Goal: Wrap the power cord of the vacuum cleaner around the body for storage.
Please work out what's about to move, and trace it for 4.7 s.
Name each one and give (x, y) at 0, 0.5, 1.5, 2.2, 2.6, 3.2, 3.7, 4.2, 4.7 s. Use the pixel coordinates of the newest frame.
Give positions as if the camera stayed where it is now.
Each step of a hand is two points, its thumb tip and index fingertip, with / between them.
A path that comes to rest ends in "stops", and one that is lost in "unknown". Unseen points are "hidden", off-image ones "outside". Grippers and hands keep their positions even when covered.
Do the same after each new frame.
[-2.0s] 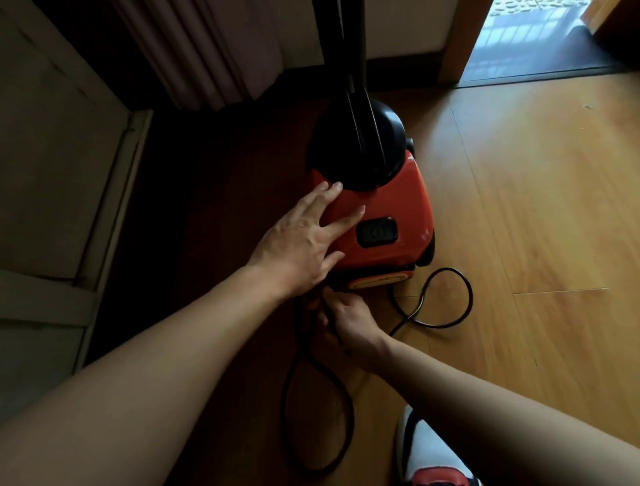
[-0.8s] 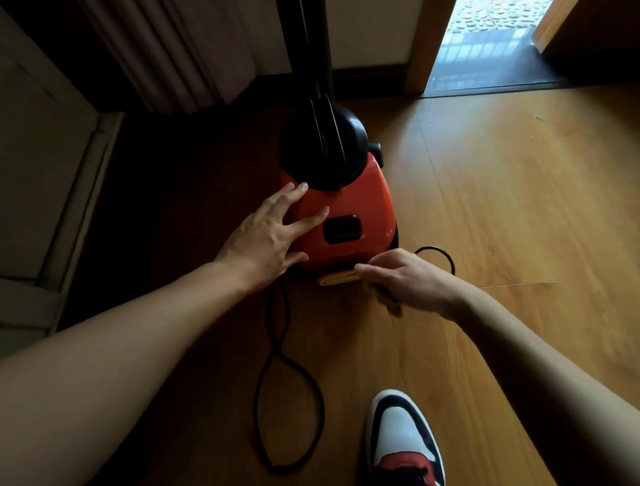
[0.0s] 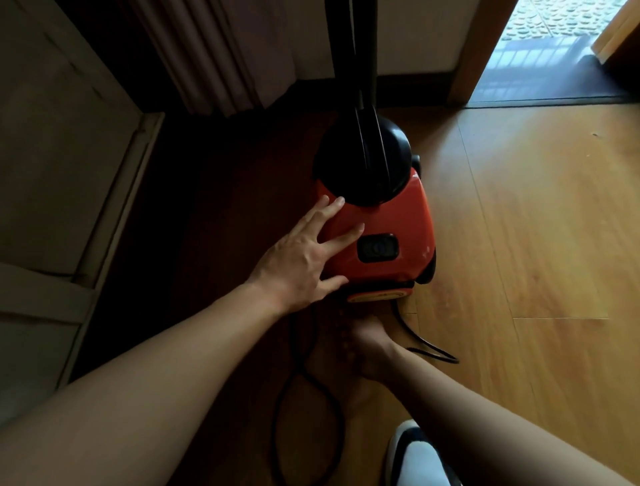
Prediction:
black power cord: (301, 367) (301, 363) (314, 371) (312, 371) (310, 372) (338, 353) (309, 369) (295, 357) (296, 352)
left hand: (347, 280)/(363, 224) (339, 283)/(359, 225) (336, 286)/(358, 228) (372, 284)/(369, 219) (373, 302)/(372, 218) (360, 290)/(377, 214) (345, 298)/(370, 222) (334, 287)/(362, 225) (343, 287)/(362, 222)
right hand: (341, 314)/(336, 331) (408, 309)/(398, 313) (424, 266)/(401, 282) (357, 314)/(348, 298) (352, 352)/(345, 324) (336, 364)/(324, 366) (328, 350)/(316, 343) (386, 318)/(380, 326) (414, 297)/(418, 311)

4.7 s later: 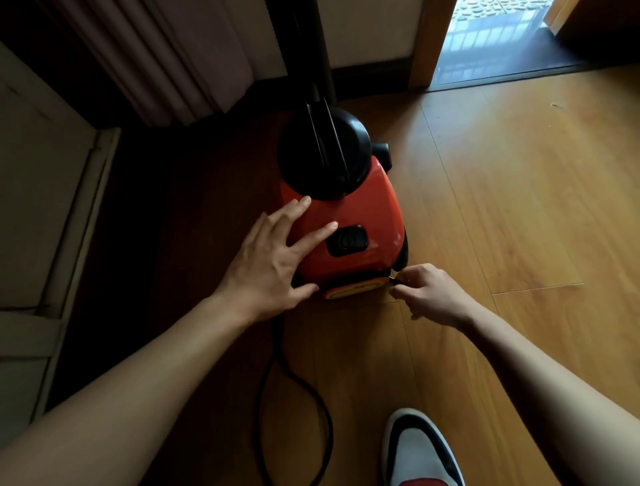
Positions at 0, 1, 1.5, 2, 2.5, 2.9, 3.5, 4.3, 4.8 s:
black power cord: (279, 357) (283, 355) (282, 365) (324, 352) (318, 346) (323, 334) (368, 326) (323, 329) (318, 312)
red and black vacuum cleaner: (340, 206) (347, 200) (347, 199) (343, 193) (332, 199) stops
left hand: (317, 285)/(327, 217) (350, 141)/(340, 148) (353, 135)/(341, 142) (348, 129)/(336, 136) (336, 135)/(334, 144) (316, 219)/(300, 150) (321, 270)/(332, 215) (310, 272)/(329, 214) (308, 271)/(329, 210)
right hand: (391, 287)/(397, 300) (396, 283)/(390, 278) (405, 287)/(398, 277) (375, 347)/(361, 349) (391, 324)/(379, 317) (335, 299)/(324, 318) (289, 286)/(275, 289) (377, 278)/(384, 293) (379, 277)/(364, 278)

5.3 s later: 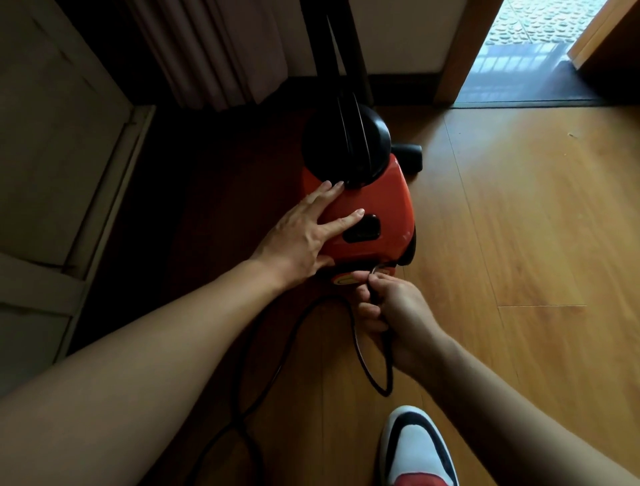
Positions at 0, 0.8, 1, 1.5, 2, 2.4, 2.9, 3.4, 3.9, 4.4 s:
black power cord: (315, 305) (236, 396) (236, 398) (241, 403) (269, 379) (302, 369) (361, 416) (349, 396) (346, 399) (354, 407)
right hand: (371, 280)/(350, 279) (318, 262)/(297, 293) (313, 272)/(302, 300) (338, 288)/(344, 296) (384, 289)/(401, 303) (404, 299)/(410, 317) (444, 271)/(445, 284) (443, 252)/(425, 258) (441, 286)/(423, 283) (439, 269)/(425, 280)

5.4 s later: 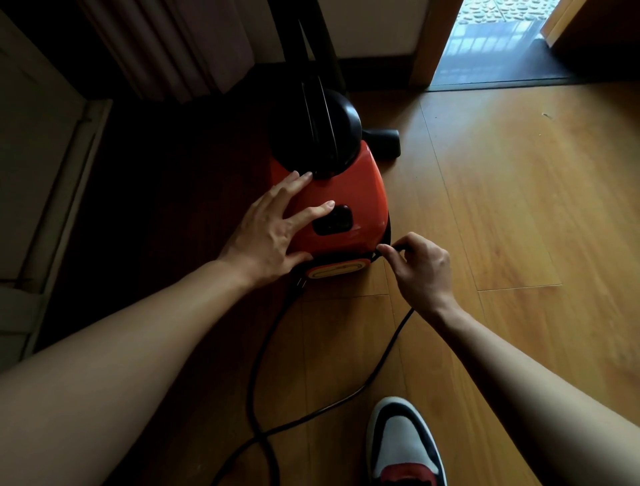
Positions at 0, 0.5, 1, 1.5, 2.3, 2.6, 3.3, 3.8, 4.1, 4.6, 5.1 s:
black power cord: (338, 403) (306, 452) (275, 382) (346, 389) (314, 384) (346, 373) (411, 337) (331, 341) (308, 348) (317, 324) (362, 333)
left hand: (310, 258)/(327, 199) (310, 257)/(329, 199) (310, 256)/(328, 200) (308, 257)/(325, 200) (317, 238)/(330, 197) (309, 255)/(327, 197) (307, 258)/(327, 197) (325, 239)/(330, 198) (312, 261)/(330, 197) (306, 257)/(327, 196) (307, 258)/(327, 197)
right hand: (379, 248)/(391, 254) (323, 257)/(313, 273) (305, 282)/(302, 304) (381, 252)/(384, 272) (293, 268)/(282, 280) (293, 277)/(279, 294) (384, 252)/(385, 264) (318, 262)/(300, 260) (294, 268)/(275, 288) (291, 282)/(293, 276) (350, 283)/(361, 301)

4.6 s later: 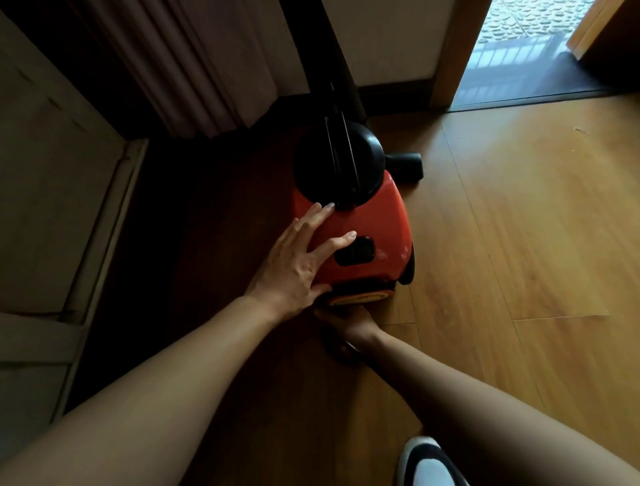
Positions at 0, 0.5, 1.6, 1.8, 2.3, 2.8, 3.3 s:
black power cord: (342, 356) (389, 366) (368, 288) (340, 291) (359, 374) (398, 292) (396, 289)
left hand: (330, 289)/(350, 228) (331, 289)/(350, 229) (349, 271)/(355, 231) (348, 273)/(353, 231) (333, 282)/(350, 231) (332, 281)/(349, 230) (327, 281)/(347, 227)
right hand: (315, 312)/(317, 305) (375, 313)/(387, 331) (363, 291)/(342, 287) (332, 289)/(315, 309) (323, 306)/(320, 339) (399, 294)/(395, 306) (394, 303)/(394, 302)

